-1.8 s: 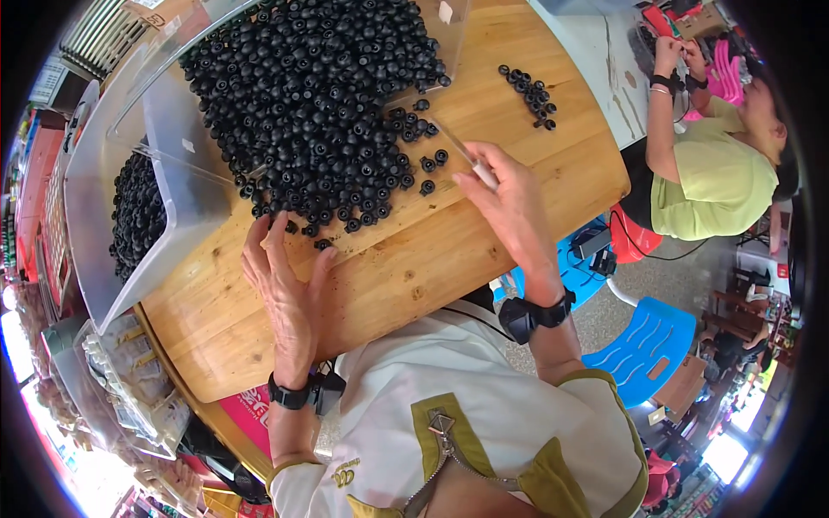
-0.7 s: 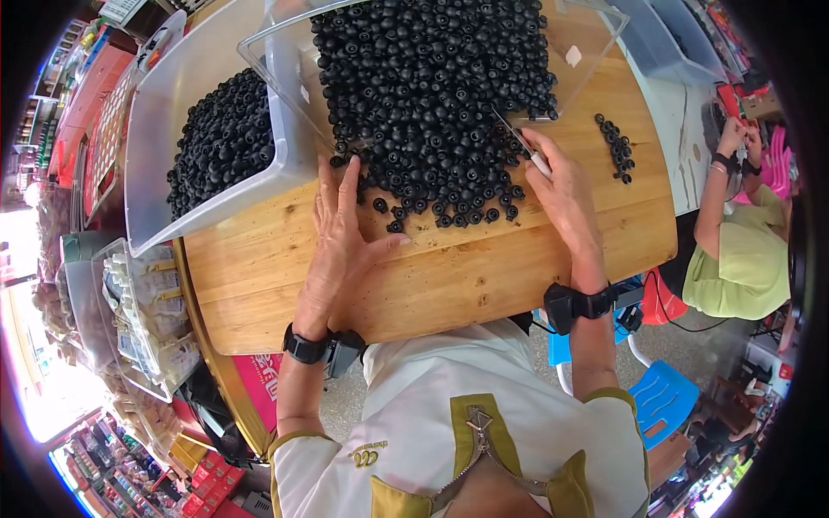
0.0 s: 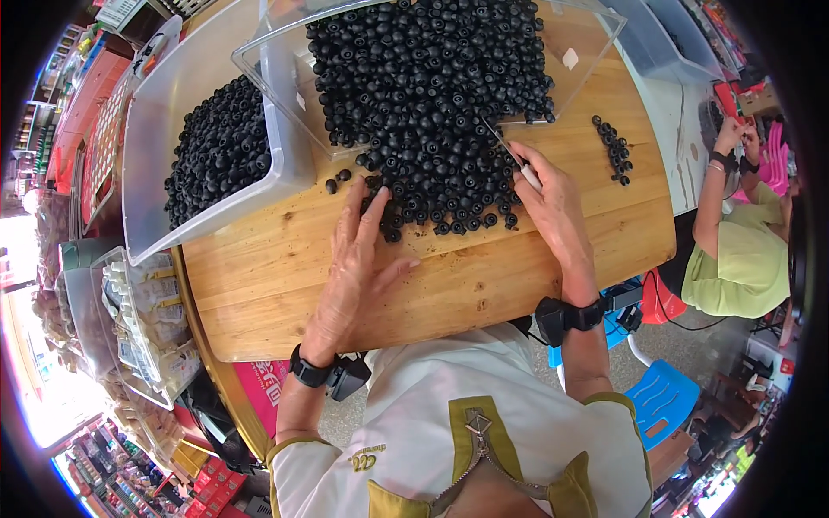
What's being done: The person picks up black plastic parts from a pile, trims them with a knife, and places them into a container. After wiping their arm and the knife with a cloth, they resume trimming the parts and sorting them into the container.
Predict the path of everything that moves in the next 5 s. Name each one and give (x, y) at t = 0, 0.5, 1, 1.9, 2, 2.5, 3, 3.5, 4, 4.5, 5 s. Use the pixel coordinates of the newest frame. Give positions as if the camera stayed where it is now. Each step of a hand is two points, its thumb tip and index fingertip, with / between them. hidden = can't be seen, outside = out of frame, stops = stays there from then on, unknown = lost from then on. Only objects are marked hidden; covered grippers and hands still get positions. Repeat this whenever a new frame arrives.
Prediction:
small knife with white handle: (513, 155) (537, 196) (504, 202) (559, 218) (553, 202) (364, 262) (343, 214) (337, 234) (345, 236) (354, 238) (354, 238)
white tissue: hidden hidden hidden hidden hidden (120, 380) (120, 380) (117, 385) (223, 358) (223, 414) (331, 352)
pile of black plastic parts: (438, 163) (437, 166) (439, 178) (428, 177) stops
left hand: (403, 258)/(382, 189) (367, 219)/(351, 179) (395, 243)/(386, 198) (205, 358)/(203, 340) (119, 383)/(106, 387) (140, 389)/(131, 375) (113, 390)/(114, 372) (143, 369)/(142, 366) (202, 354)/(201, 334) (161, 275)/(151, 274) (173, 307)/(167, 308)
right hand: (521, 176)/(517, 144) (534, 214)/(536, 183) (505, 225)/(510, 197) (533, 222)/(533, 187) (524, 219)/(523, 183) (386, 282)/(359, 262) (378, 241)/(340, 217) (357, 255)/(321, 227) (258, 330)/(227, 299) (270, 386)/(247, 384) (372, 361)/(354, 352)

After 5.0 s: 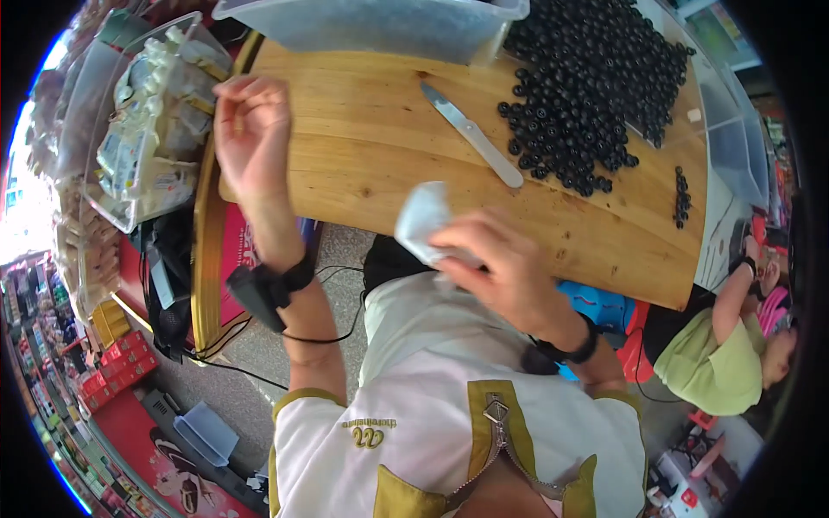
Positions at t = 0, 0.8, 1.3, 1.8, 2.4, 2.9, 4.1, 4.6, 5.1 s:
small knife with white handle: (473, 135) (473, 135) (473, 135) (473, 135) (465, 135) (515, 164) (586, 211) (619, 232) (663, 261)
white tissue: (425, 223) (294, 170) (311, 74) (428, 111) (326, 61) (447, 85) (465, 193) (490, 239) (605, 259)
left hand: (216, 102)/(208, 99) (193, 238)/(192, 238) (203, 230)/(205, 230) (346, 164)/(362, 156) (328, 99)/(328, 84) (427, 110)/(440, 90) (435, 220)/(440, 185) (449, 253)/(457, 230) (568, 279)/(592, 266)
right hand: (441, 263)/(435, 240) (315, 210)/(296, 180) (323, 103)/(307, 75) (423, 131)/(429, 103) (486, 170)/(486, 148) (558, 191)/(547, 166) (614, 244)/(601, 222) (637, 264)/(627, 243) (668, 294)/(665, 271)

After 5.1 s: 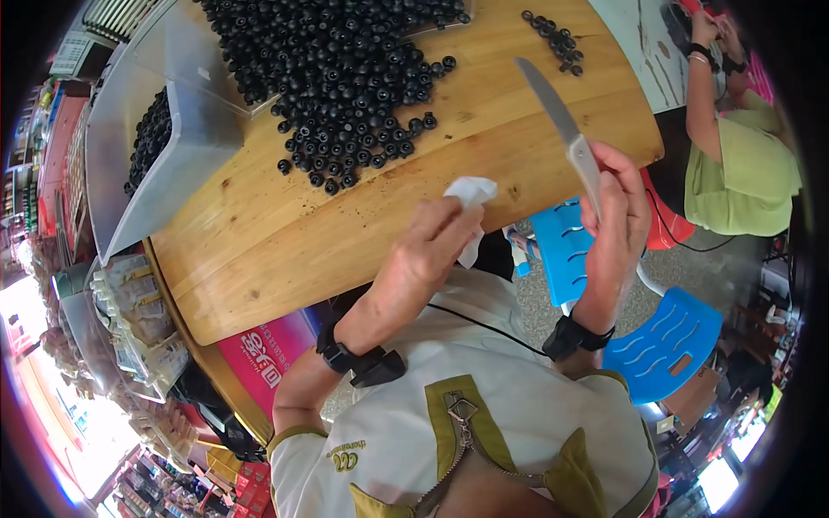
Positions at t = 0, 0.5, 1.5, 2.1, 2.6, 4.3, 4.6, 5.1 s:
small knife with white handle: (571, 137) (508, 124) (479, 95) (471, 98) (312, 180) (312, 194) (317, 201) (395, 111)
white tissue: (469, 205) (259, 219) (168, 232) stops
round black plastic part: (284, 166) (284, 166) (284, 166) (281, 170) hidden (295, 177) (294, 182) (96, 193)
left hand: (468, 238)/(482, 209) (267, 226)/(259, 192) (236, 231)/(224, 211) (293, 179)/(280, 170) (304, 198)/(300, 172) (276, 200)/(291, 179) (277, 203)/(291, 185) (104, 203)/(92, 199)
right hand: (606, 172)/(586, 146) (558, 151)/(534, 130) (501, 127)/(492, 112) (488, 111)/(470, 102) (320, 198)/(294, 165) (348, 205)/(313, 161) (355, 200)/(324, 162) (433, 127)/(414, 99)

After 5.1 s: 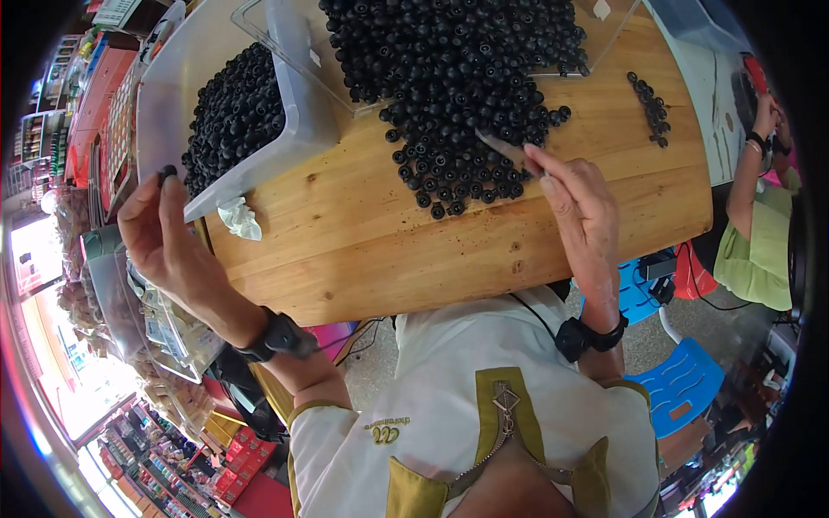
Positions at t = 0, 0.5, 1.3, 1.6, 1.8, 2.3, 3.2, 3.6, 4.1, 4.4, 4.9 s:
small knife with white handle: (517, 155) (532, 164) (439, 253) (437, 256) (439, 237) (493, 192) (444, 236) (465, 240) (460, 256) (461, 252) (521, 169)
round black plastic part: (424, 199) (421, 198) (433, 218) (432, 212) (424, 216) (414, 243) (419, 245) (431, 226) (444, 232) (445, 233) (186, 185)
left hand: (174, 185)/(158, 178) (409, 213)/(412, 201) (433, 235)/(416, 206) (434, 229)/(417, 202) (418, 241)/(408, 206) (415, 260)/(405, 231) (417, 259)/(407, 222) (424, 246)/(415, 215) (439, 259)/(427, 217) (440, 259)/(430, 219) (195, 195)/(175, 189)
right hand: (548, 180)/(536, 149) (552, 189)/(544, 166) (452, 273)/(435, 211) (453, 269)/(439, 216) (453, 253)/(456, 217) (514, 219)/(509, 193) (475, 244)/(473, 215) (490, 247)/(491, 219) (473, 274)/(477, 238) (473, 271)/(477, 234) (548, 201)/(546, 180)

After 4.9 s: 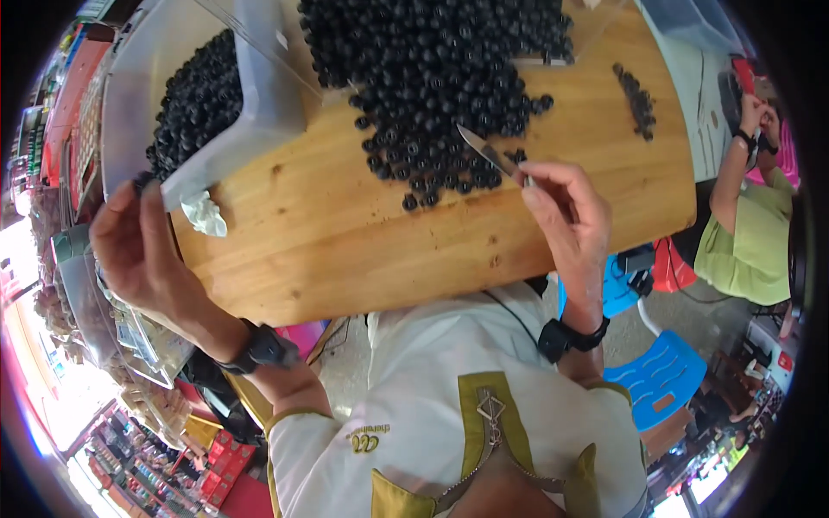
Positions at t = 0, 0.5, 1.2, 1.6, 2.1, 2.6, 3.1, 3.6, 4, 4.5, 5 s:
small knife with white handle: (500, 161) (487, 177) (431, 243) (418, 252) (423, 240) (479, 168) (488, 166) (482, 185) (435, 252) (431, 243) (429, 252)
round black plastic part: (409, 202) (409, 202) (403, 209) (409, 216) (413, 221) (384, 261) hidden hidden hidden hidden hidden
round black plastic part: (429, 199) (429, 199) (429, 199) (429, 199) (429, 199) (429, 199) (429, 199) (427, 200) (427, 223) (419, 222) (417, 232)
left hand: (155, 192)/(135, 186) (375, 241)/(389, 219) (402, 226)/(398, 199) (409, 231)/(397, 204) (404, 242)/(392, 216) (375, 261)/(365, 233) (218, 186)/(200, 170) (426, 219)/(419, 199) (424, 241)/(412, 213) (411, 253)/(400, 213) (408, 268)/(403, 219)
right hand: (528, 194)/(526, 173) (516, 207)/(514, 186) (448, 254)/(442, 201) (434, 268)/(420, 208) (445, 254)/(443, 224) (501, 198)/(500, 176) (513, 194)/(511, 175) (508, 210)/(505, 189) (451, 266)/(441, 211) (447, 258)/(446, 225) (445, 266)/(445, 234)

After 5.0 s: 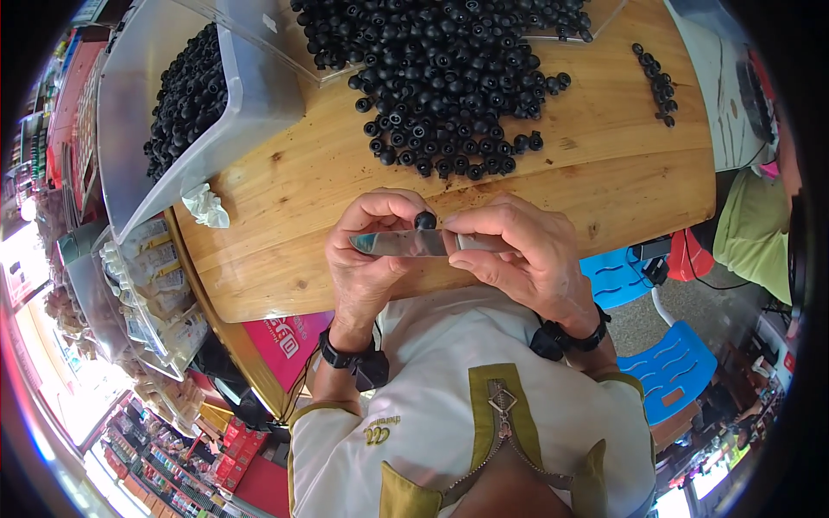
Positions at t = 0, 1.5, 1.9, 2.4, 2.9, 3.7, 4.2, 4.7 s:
small knife with white handle: (438, 242) (481, 181) (456, 205) (429, 228) (525, 135) (483, 176) (418, 242) (419, 234)
round black plastic part: (387, 155) (398, 170) (412, 208) (418, 211) (269, 219) hidden hidden hidden
round black plastic part: (377, 145) (377, 145) (377, 145) (377, 145) (377, 145) (376, 147) (403, 203) (406, 212)
left hand: (415, 261)/(410, 205) (387, 183)/(390, 160) (406, 226)/(397, 194) (403, 241)/(403, 196) (272, 227)/(243, 204) (383, 158)/(364, 149) (406, 223)/(387, 187) (400, 253)/(389, 195)
right hand: (456, 258)/(455, 223) (504, 206)/(511, 182) (479, 223)/(478, 198) (451, 248)/(452, 215) (552, 170)/(548, 150) (510, 202)/(509, 179) (437, 257)/(421, 189) (440, 252)/(442, 219)

